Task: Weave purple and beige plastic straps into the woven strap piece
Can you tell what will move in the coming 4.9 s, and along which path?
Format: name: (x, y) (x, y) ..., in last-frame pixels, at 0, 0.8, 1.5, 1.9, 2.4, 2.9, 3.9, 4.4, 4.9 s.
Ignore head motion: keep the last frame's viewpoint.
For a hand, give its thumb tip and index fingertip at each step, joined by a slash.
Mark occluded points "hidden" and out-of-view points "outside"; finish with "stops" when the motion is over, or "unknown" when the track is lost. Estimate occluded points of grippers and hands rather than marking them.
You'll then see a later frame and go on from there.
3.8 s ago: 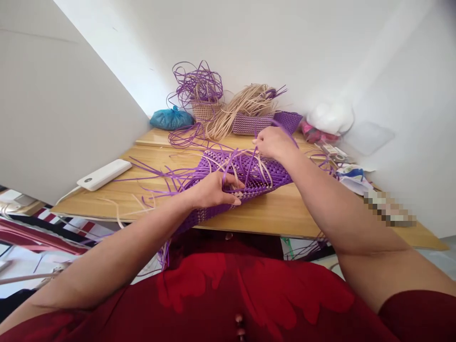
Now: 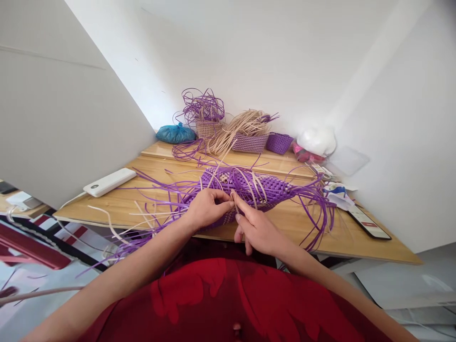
beige plastic strap: (237, 211) (238, 250) (234, 244) (242, 245) (246, 245) (241, 244) (234, 210) (234, 205) (235, 182)
left hand: (233, 203)/(233, 206) (233, 209)/(228, 209) (237, 209)/(232, 199) (236, 212)/(233, 209) (239, 210)/(232, 214) (239, 208)/(230, 212) stops
right hand: (239, 216)/(234, 193) (240, 194)/(239, 201) (244, 194)/(244, 201) (246, 214)/(243, 216) (243, 215)/(245, 227) (244, 217)/(247, 228) (244, 203)/(238, 203) (238, 200)/(240, 203) (244, 184)/(252, 188)

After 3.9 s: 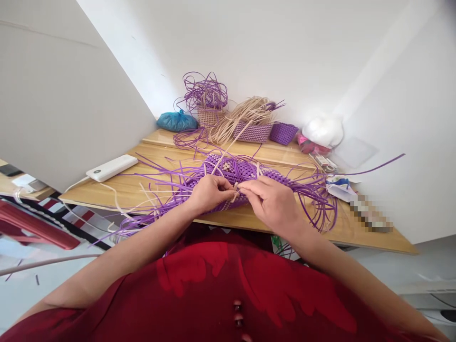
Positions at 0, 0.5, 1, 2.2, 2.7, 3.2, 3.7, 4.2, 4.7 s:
purple and beige woven strap piece: (235, 181) (234, 182) (234, 180) (232, 180) (241, 182) (244, 191) (242, 191) (244, 183) (243, 183)
beige plastic strap: (236, 197) (235, 192) (237, 169) (229, 186) (246, 178) (240, 191) (242, 188) (246, 176) (244, 173)
left hand: (236, 193)/(232, 195) (238, 196)/(232, 199) (237, 194)/(231, 196) (232, 194)/(229, 198) (240, 193)/(234, 196) (242, 196)/(237, 193) (242, 190)/(241, 191) (244, 185)/(237, 187) (245, 188)/(240, 192)
right hand: (246, 188)/(240, 189) (240, 187)/(241, 191) (246, 170)/(254, 175) (231, 188)/(232, 191) (225, 121)/(232, 131) (227, 179)/(230, 184) (226, 173)/(230, 181) (240, 195)/(245, 198) (244, 189)/(246, 191)

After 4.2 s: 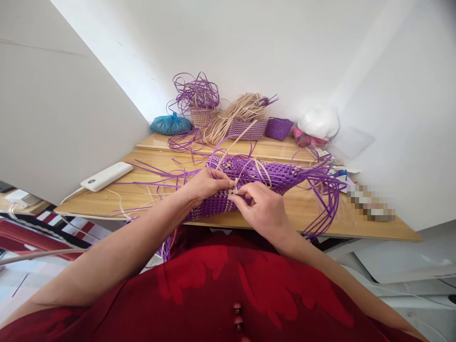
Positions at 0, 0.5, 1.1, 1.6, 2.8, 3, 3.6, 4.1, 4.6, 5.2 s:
purple and beige woven strap piece: (239, 182) (238, 182) (239, 182) (239, 179) (237, 179) (236, 182) (235, 182) (234, 185) (235, 176) (230, 179)
beige plastic strap: (239, 176) (237, 173) (237, 187) (239, 192) (234, 193) (233, 192) (243, 164) (244, 142) hidden hidden
left hand: (239, 184)/(232, 188) (240, 188)/(235, 192) (236, 187)/(234, 191) (234, 184)/(231, 188) (234, 187)/(231, 191) (233, 192)/(231, 194) (232, 193)/(231, 196) (232, 197)/(237, 162) (227, 194)/(230, 166) (230, 201)/(230, 187)
right hand: (236, 195)/(241, 198) (239, 189)/(241, 191) (237, 195)/(241, 198) (243, 202)/(248, 206) (234, 203)/(239, 210) (229, 209)/(236, 217) (249, 147)/(254, 152) (239, 179)/(241, 183) (229, 189)/(234, 188) (242, 156)/(241, 158)

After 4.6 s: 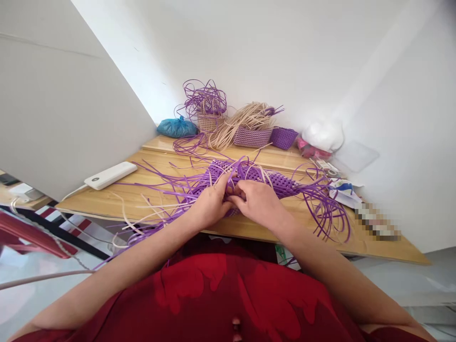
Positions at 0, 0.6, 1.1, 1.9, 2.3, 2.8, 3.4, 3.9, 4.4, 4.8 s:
beige plastic strap: hidden hidden hidden (236, 181) (238, 183) (241, 185) (231, 240) (238, 243) (228, 243) (233, 223)
left hand: (230, 202)/(235, 174) (233, 209)/(233, 195) (232, 204)/(235, 197) (237, 199)/(232, 203) (234, 198)/(229, 205) stops
right hand: (232, 197)/(238, 196) (248, 165)/(247, 167) (253, 178)/(238, 163) (238, 183)/(231, 180) (239, 196)/(230, 199) (243, 204)/(236, 196) (233, 214)/(231, 191) (235, 210)/(231, 194) (232, 211)/(226, 192) (233, 187)/(231, 192)

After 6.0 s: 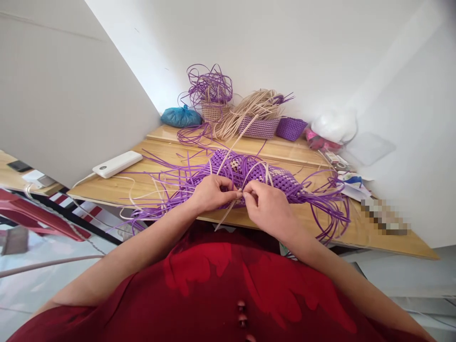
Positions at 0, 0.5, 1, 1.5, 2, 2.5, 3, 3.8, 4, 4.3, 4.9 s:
beige plastic strap: (228, 211) (232, 212) (232, 208) (218, 208) (241, 177) (248, 111) (242, 167) (237, 168) (236, 168) (235, 170) (236, 174)
left hand: (240, 194)/(233, 197) (244, 195)/(238, 196) (240, 185)/(235, 188) (239, 187)/(235, 190) stops
right hand: (248, 194)/(246, 198) (251, 194)/(255, 201) (246, 199)/(237, 195) (242, 175)/(240, 179) (237, 168)/(241, 172) (245, 179)/(251, 185) (240, 190)/(239, 196) (241, 185)/(237, 180) (241, 184)/(233, 180) (242, 185)/(231, 182) (242, 184)/(234, 184)

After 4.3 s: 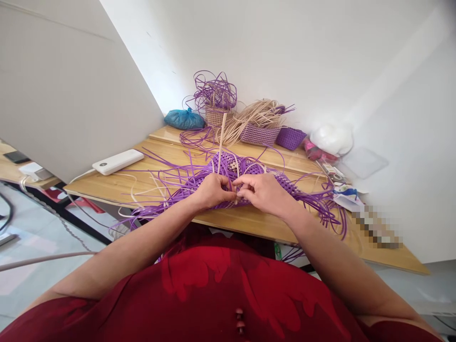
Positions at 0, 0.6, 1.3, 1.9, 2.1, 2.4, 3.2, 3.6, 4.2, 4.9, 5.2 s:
purple and beige woven strap piece: (237, 181) (237, 181) (238, 182) (238, 184) (238, 184) (238, 184) (242, 188) (246, 178) stops
beige plastic strap: (237, 176) (238, 180) (239, 196) (239, 195) (238, 197) (238, 197) (238, 195) (242, 173) (243, 180) (244, 177) (244, 176)
left hand: (239, 196)/(233, 196) (240, 199)/(232, 197) (239, 195)/(233, 196) (242, 195)/(236, 193) (241, 196)/(238, 193) (241, 196)/(239, 191) (241, 190)/(236, 189) (241, 182)/(237, 182) (241, 184)/(236, 187) (243, 185)/(240, 185) (242, 185)/(240, 185)
right hand: (243, 191)/(233, 187) (244, 190)/(235, 190) (226, 175)/(237, 191) (236, 183)/(236, 186) (236, 186)/(238, 187) (233, 183)/(233, 187) (236, 168)/(234, 171) (239, 192)/(241, 193) (249, 196)/(249, 200) (241, 193)/(242, 201) (242, 189)/(243, 198)

